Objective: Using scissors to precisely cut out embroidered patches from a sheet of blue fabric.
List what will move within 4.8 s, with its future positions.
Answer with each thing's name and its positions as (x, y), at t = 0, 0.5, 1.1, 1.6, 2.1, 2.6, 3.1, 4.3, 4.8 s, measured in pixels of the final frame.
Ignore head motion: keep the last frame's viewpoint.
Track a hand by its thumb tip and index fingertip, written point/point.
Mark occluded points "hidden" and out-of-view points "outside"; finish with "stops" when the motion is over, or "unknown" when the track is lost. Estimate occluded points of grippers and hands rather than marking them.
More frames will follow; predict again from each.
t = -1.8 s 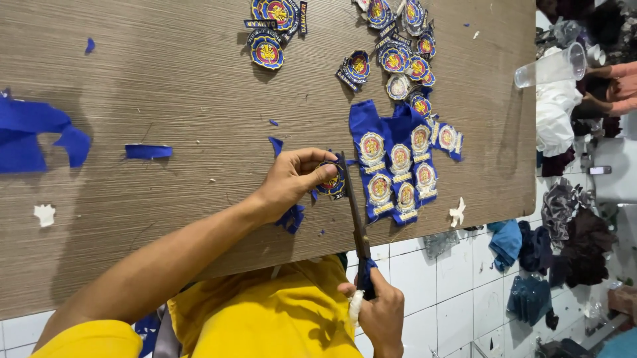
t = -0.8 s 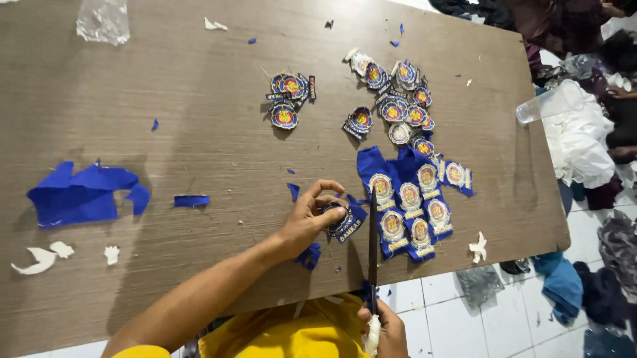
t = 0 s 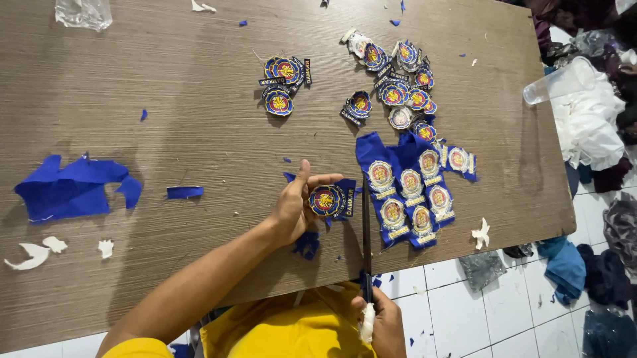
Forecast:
large black scissors: (366, 261) (366, 261) (365, 258) (364, 257) (369, 261) (371, 266) (373, 267) (372, 325) (375, 314)
embroidered DAMKAR patch: (330, 201) (330, 203) (338, 206) (346, 200) (345, 205) (358, 263) (358, 266) (338, 281) (336, 270)
left hand: (305, 161)/(341, 180) (325, 174)/(342, 173) (339, 196)/(346, 194) (338, 190)/(345, 205) (341, 203)/(335, 161) (371, 251)/(362, 243) (361, 250)/(360, 241) (351, 272)/(331, 250) (349, 262)/(323, 241)
right hand: (355, 297)/(354, 300) (350, 292)/(351, 300) (347, 292)/(354, 302) (346, 292)/(355, 303) (356, 288)/(353, 294) (364, 299)/(355, 300) (378, 310)/(360, 303) outside outside

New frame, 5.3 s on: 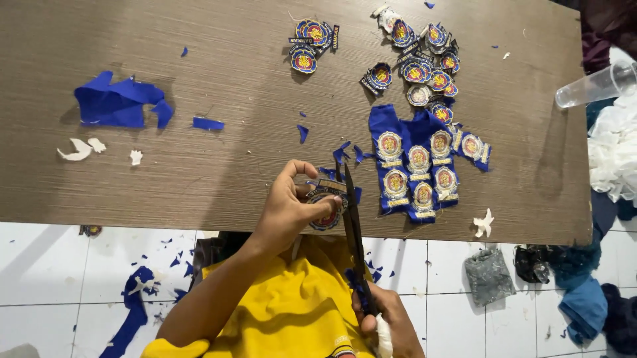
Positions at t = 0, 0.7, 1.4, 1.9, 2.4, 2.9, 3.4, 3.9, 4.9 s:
large black scissors: (358, 261) (366, 228) (372, 243) (372, 241) (365, 237) (361, 231) (357, 226) (360, 232) (353, 224)
embroidered DAMKAR patch: (325, 206) (340, 178) (337, 188) (337, 185) (331, 182) (329, 182) (330, 179) (355, 194) (335, 173)
left hand: (338, 201)/(316, 180) (351, 168)/(322, 154) (347, 185)/(327, 162) (348, 177)/(338, 160) (339, 175)/(332, 179) (337, 178)/(333, 150) (341, 164)/(338, 160) (343, 187)/(345, 182) (355, 199)/(336, 169)
right hand: (355, 298)/(356, 310) (377, 275)/(363, 283) (377, 285)/(375, 292) (379, 284)/(374, 292) (382, 279)/(365, 283) (373, 273)/(362, 280) (353, 265)/(357, 271) (376, 274)/(354, 283) (338, 269)/(350, 268)

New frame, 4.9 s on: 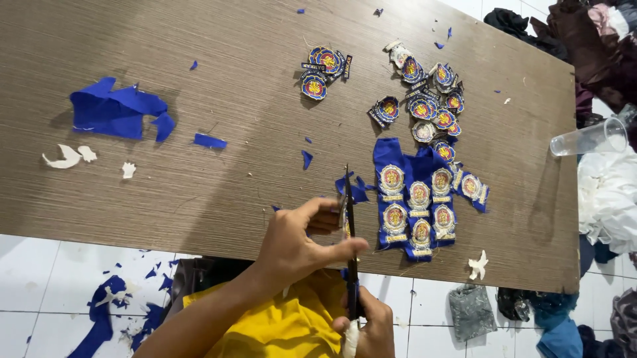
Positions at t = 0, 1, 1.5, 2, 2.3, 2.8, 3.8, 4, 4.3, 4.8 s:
large black scissors: (352, 265) (345, 270) (347, 268) (348, 268) (348, 268) (351, 268) (362, 265) (360, 270) (360, 291) (365, 293)
embroidered DAMKAR patch: (343, 217) (322, 218) (325, 225) (327, 226) (326, 227) (329, 229) (330, 222) (315, 218) (306, 217) (310, 222)
left hand: (363, 249)/(343, 210) (341, 217)/(335, 203) (346, 221)/(339, 209) (345, 222)/(339, 211) (345, 221)/(338, 209) (348, 224)/(341, 210) (339, 221)/(330, 218) (335, 218)/(324, 210) (324, 215)/(330, 205) (323, 238)/(326, 197)
right hand: (334, 316)/(344, 311) (358, 329)/(331, 321) (357, 325)/(335, 321) (346, 318)/(340, 322) (346, 320)/(339, 321) (357, 328)/(340, 321) (360, 314)/(348, 316) (364, 319)/(352, 324) (376, 332)/(354, 339) (373, 329)/(371, 345)

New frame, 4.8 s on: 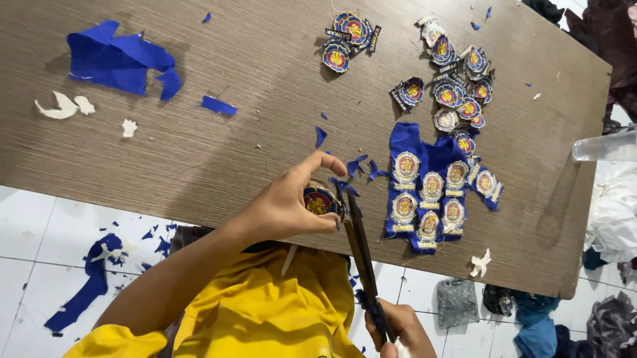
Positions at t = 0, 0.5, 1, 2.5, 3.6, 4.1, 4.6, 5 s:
large black scissors: (368, 281) (367, 279) (378, 264) (377, 251) (346, 285) (341, 280) (392, 244) (439, 210)
embroidered DAMKAR patch: (321, 203) (322, 202) (323, 197) (325, 196) (333, 190) (339, 194) (334, 193) (359, 228)
left hand: (334, 222)/(341, 179) (329, 223)/(343, 172) (341, 199)/(343, 181) (339, 188)/(333, 158) (325, 179)/(328, 166) (324, 188)/(330, 174) (320, 186)/(325, 172) (353, 220)/(354, 195)
right hand: (375, 319)/(369, 333) (389, 340)/(371, 334) (385, 327)/(365, 318) (350, 296)/(385, 310) (357, 338)/(357, 345) (390, 337)/(344, 342) unknown

